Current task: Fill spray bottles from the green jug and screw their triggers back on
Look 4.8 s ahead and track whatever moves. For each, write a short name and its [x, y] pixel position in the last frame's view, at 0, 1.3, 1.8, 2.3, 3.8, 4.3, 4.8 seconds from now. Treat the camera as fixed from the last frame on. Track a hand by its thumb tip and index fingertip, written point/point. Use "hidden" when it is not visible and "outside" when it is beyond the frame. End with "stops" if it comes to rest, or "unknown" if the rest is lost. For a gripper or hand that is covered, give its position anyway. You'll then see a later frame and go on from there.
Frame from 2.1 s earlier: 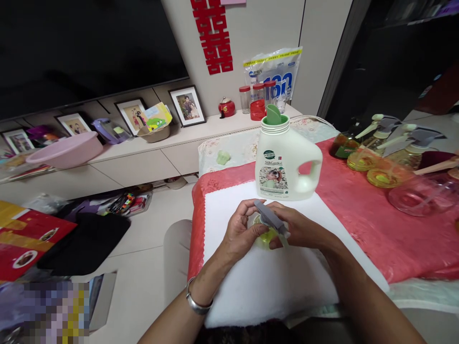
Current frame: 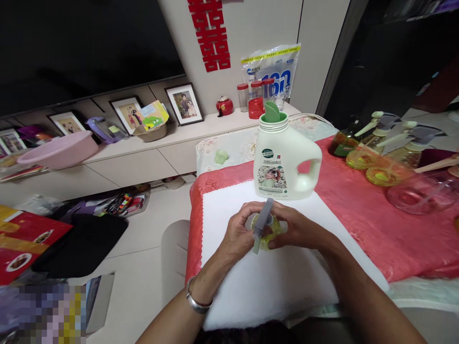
yellow-green translucent spray bottle: [268, 232] [269, 233] [276, 229] [282, 226] hidden [444, 231] [444, 231]
grey spray trigger with green lever: [263, 218] [263, 219] [261, 219] [280, 199] hidden outside outside
left hand: [272, 231]/[269, 214] [268, 226]/[273, 211] [266, 224]/[265, 208] [255, 222]/[253, 208] [259, 223]/[257, 211] [258, 222]/[258, 213] [260, 227]/[264, 219]

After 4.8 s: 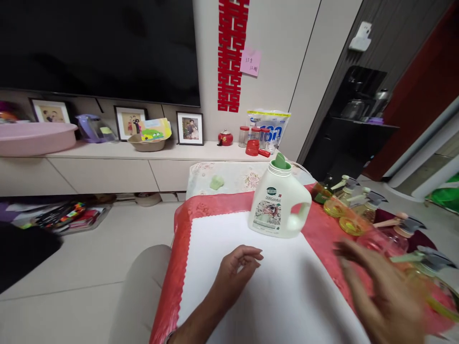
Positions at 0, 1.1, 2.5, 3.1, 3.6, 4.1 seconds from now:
left hand: [257, 262]/[260, 254] [248, 259]/[250, 270] [241, 250]/[235, 271] [238, 261]/[248, 233] [233, 264]/[245, 233] [233, 265]/[245, 233]
right hand: [327, 268]/[319, 248] [247, 284]/[247, 293] [255, 266]/[253, 264] [266, 266]/[271, 240] stops

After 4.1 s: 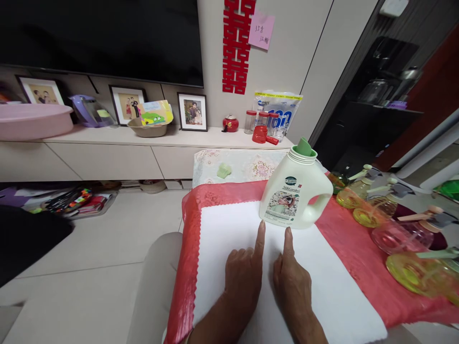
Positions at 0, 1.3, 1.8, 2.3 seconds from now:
left hand: [246, 256]/[259, 224] [247, 258]/[261, 226] [251, 254]/[258, 242] [251, 256]/[257, 251]
right hand: [285, 258]/[290, 232] [283, 260]/[286, 231] [331, 217]/[337, 197] [315, 182]/[313, 189]

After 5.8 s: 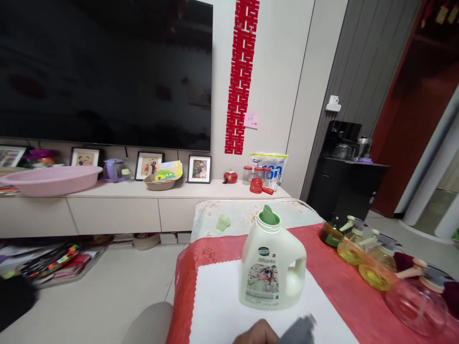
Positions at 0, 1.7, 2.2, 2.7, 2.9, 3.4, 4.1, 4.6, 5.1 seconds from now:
yellow-green translucent spray bottle: hidden hidden [320, 233] [296, 212] [293, 210] [291, 206] [287, 199] [282, 189] [291, 206]
grey spray trigger with green lever: hidden [191, 230] [203, 243] [208, 247] stops

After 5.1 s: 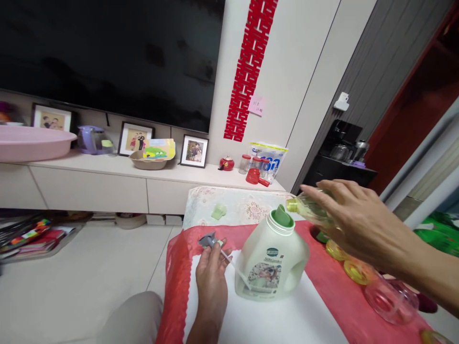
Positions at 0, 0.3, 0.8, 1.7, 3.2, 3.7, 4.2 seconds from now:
yellow-green translucent spray bottle: [316, 209] [340, 294] [279, 326] [250, 293] [271, 312] outside outside
grey spray trigger with green lever: [209, 241] [206, 240] [216, 237] [221, 239] [237, 242] [234, 284] [239, 291]
left hand: [222, 240]/[219, 242] [211, 238]/[211, 238] [219, 241]/[221, 233] [225, 252]/[233, 243] [244, 252]/[251, 255] [248, 300]/[260, 311] [251, 305]/[260, 319]
right hand: [327, 210]/[305, 186] [332, 314]/[326, 248] [274, 342]/[278, 284] [242, 303]/[254, 263] [277, 340]/[294, 283] outside unknown

